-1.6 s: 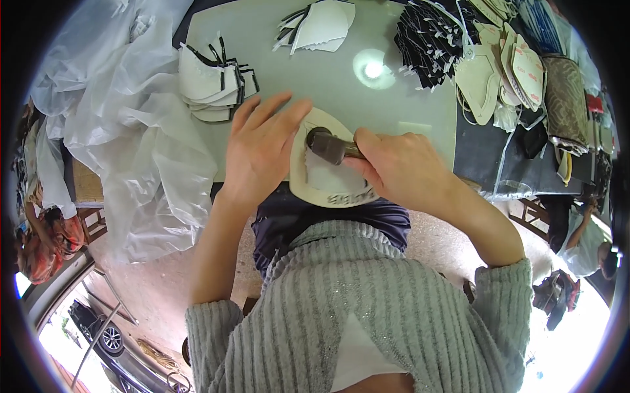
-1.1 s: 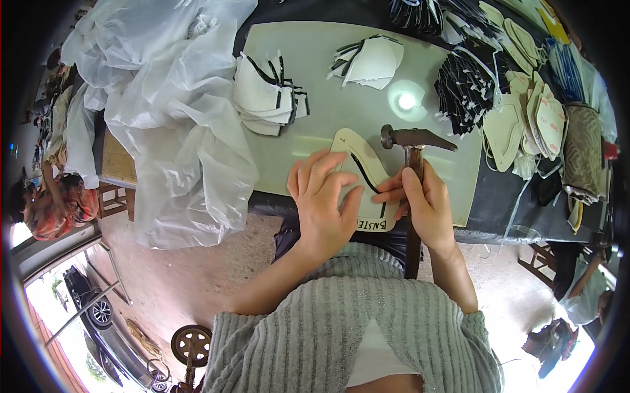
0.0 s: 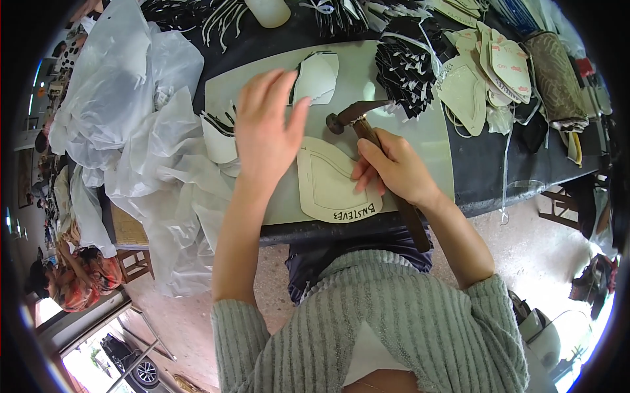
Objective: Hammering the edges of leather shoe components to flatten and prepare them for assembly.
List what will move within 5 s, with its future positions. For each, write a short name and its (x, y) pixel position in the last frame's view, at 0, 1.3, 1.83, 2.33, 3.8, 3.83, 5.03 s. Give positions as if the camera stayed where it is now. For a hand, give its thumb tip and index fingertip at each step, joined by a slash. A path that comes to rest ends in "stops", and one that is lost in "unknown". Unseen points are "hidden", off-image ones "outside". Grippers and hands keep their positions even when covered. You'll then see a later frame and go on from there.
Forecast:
wooden-handled cobbler's hammer: (370, 143) (391, 153) (391, 155) (373, 156) (362, 154) (362, 154) (400, 177)
cream cardboard template with black lettering: (335, 184) (340, 177) (341, 175) (341, 175) (340, 189) (340, 190) (351, 190)
white leather piece with black trim: (315, 77) (340, 171) (343, 172) (341, 173) (340, 188) (341, 188) (353, 192)
left hand: (298, 97)/(286, 73) (332, 176)/(326, 177) (332, 178)/(326, 175) (328, 175)/(315, 174) (328, 192)/(321, 186) (330, 192)/(324, 183) (347, 191)/(356, 182)
right hand: (361, 141)/(361, 155) (377, 162)/(381, 168) (375, 165)/(380, 170) (366, 179)/(381, 166) (367, 181)/(377, 160) (368, 181)/(377, 160) (397, 190)/(417, 186)

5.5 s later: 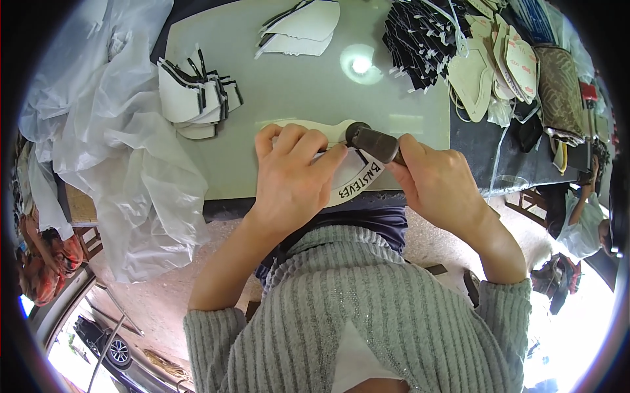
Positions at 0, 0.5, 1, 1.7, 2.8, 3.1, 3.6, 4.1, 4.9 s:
wooden-handled cobbler's hammer: (394, 153) (389, 150) (410, 141) (396, 143) (395, 147) (395, 148) (382, 157) (389, 151) (382, 153)
cream cardboard template with black lettering: (335, 163) (334, 165) (336, 166) (342, 166) (340, 167) (340, 167) (339, 167) (347, 156) (349, 157)
left hand: (332, 161)/(340, 151) (320, 170)/(331, 155) (318, 166)/(332, 155) (327, 163)/(336, 152) (316, 168)/(325, 154) (315, 171)/(329, 157) (315, 173)/(331, 160) (320, 158)/(330, 147) (317, 162)/(323, 147)
right hand: (386, 165)/(410, 163) (386, 161)/(410, 160) (386, 164)/(409, 161) (394, 151)/(413, 150) (391, 159)/(414, 158) (390, 160)/(414, 159) (383, 171)/(405, 166) (383, 163)/(405, 158) (378, 163)/(400, 161)

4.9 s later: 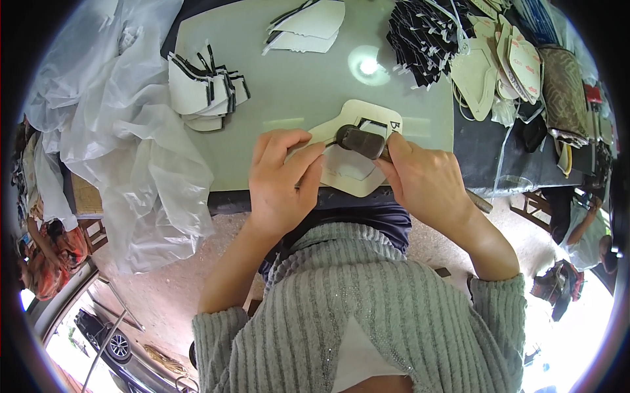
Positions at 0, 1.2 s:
wooden-handled cobbler's hammer: (382, 150) (368, 135)
right hand: (377, 159)/(399, 158) (428, 127)/(487, 24)

